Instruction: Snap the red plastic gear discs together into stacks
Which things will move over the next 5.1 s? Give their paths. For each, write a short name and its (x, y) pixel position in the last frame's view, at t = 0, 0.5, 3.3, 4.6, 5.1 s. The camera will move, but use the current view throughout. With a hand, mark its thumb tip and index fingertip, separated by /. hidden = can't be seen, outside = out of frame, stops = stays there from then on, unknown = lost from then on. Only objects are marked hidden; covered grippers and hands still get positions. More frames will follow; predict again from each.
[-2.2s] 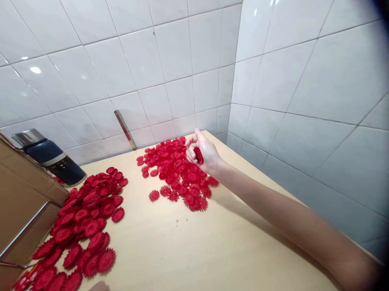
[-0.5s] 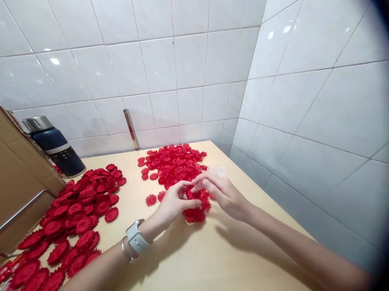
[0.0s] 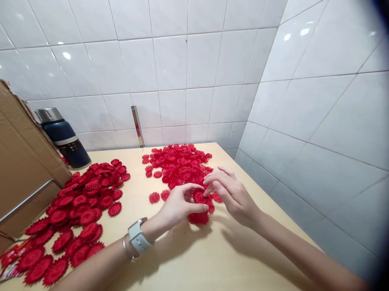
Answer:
red gear disc stack: (199, 197) hidden (217, 198) (197, 199) (195, 197)
left hand: (208, 208)/(208, 190) (204, 208)/(212, 203) (210, 219)/(217, 215) (206, 209)/(208, 198) (204, 207)/(204, 191)
right hand: (212, 185)/(203, 193) (228, 176)/(213, 181) (227, 208)/(219, 198) (217, 196)/(207, 185) (230, 169)/(227, 158)

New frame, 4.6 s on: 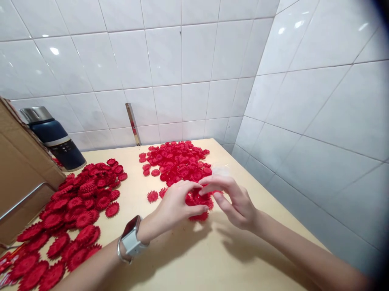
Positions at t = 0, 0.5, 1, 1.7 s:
red gear disc stack: (196, 196) (193, 195) (195, 183) (200, 182)
left hand: (205, 206)/(206, 195) (203, 204)/(202, 187) (200, 188)/(199, 182) (194, 180)/(202, 178)
right hand: (216, 193)/(206, 182) (228, 165)/(225, 154) (220, 162)/(218, 156) (220, 189)/(212, 170)

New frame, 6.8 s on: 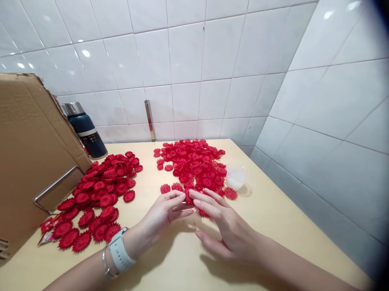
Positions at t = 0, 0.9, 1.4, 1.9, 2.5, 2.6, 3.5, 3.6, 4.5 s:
red gear disc stack: (189, 197) (189, 215) (189, 214) (189, 215) (205, 224) (208, 215) (207, 218) stops
left hand: (189, 196)/(189, 199) (188, 207)/(190, 212) (188, 206)/(189, 213) (186, 208)/(188, 214) (196, 215)/(197, 223) (187, 204)/(189, 210) (196, 215)/(197, 218) (198, 219)/(199, 221) (186, 206)/(195, 215)
right hand: (203, 228)/(192, 204) (207, 235)/(195, 213) (215, 238)/(201, 219) (213, 241)/(197, 217) (198, 222)/(206, 230) (203, 212)/(207, 222) (201, 215)/(204, 223) (200, 217)/(207, 227) (196, 218)/(210, 229)

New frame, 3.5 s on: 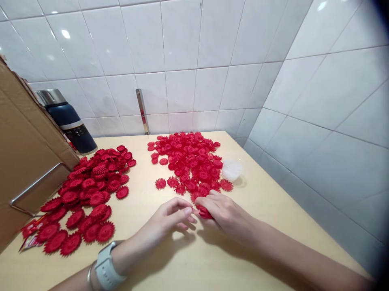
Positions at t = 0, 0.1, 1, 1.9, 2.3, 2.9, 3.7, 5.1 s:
red gear disc stack: (205, 213) (205, 212) (205, 214) (200, 222) (201, 226) (201, 232) stops
left hand: (194, 211)/(195, 213) (196, 215)/(197, 216) (184, 201)/(194, 211) (205, 233)/(208, 224) (209, 235)/(211, 241) (209, 239)/(205, 232) (211, 247)/(209, 241) (210, 248)/(207, 244)
right hand: (199, 210)/(202, 217) (198, 212)/(205, 221) (194, 213)/(208, 224) (187, 241)/(202, 227) (192, 230)/(207, 237) (192, 234)/(206, 232) (198, 229)/(206, 235) (194, 230)/(203, 234)

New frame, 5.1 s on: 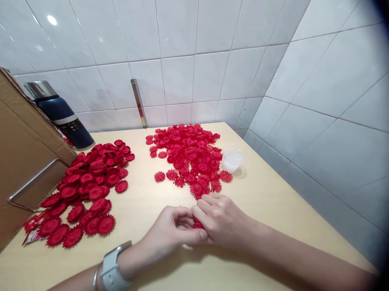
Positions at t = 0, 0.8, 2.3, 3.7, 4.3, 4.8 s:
red gear disc stack: (198, 224) (198, 224) (195, 207) hidden hidden (176, 128)
left hand: (209, 238)/(205, 234) (207, 237)/(205, 234) (196, 205)/(202, 210) (156, 82)/(170, 65) (195, 106)/(192, 91) (161, 97)/(157, 79)
right hand: (193, 221)/(202, 224) (191, 219)/(201, 224) (195, 207)/(204, 212) (179, 93)/(173, 81) (205, 90)/(204, 86) (178, 96)/(167, 94)

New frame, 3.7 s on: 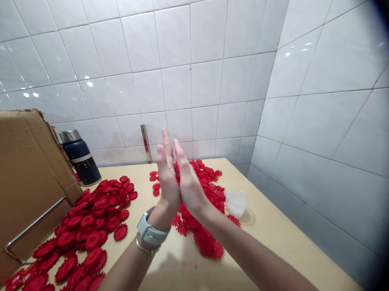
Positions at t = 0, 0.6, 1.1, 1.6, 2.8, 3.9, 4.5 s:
red gear disc stack: hidden hidden (179, 174) hidden hidden (190, 190) (219, 186)
left hand: (163, 146)/(174, 130) (194, 158)/(191, 144) (167, 151)/(164, 135) (191, 158)/(188, 138) (179, 150)/(175, 133) (173, 155)/(171, 141) (207, 169)/(209, 154)
right hand: (180, 153)/(176, 138) (202, 144)/(202, 137) (180, 152)/(171, 145) (197, 149)/(189, 135) (184, 156)/(179, 140) (188, 155)/(187, 139) (214, 141)/(205, 133)

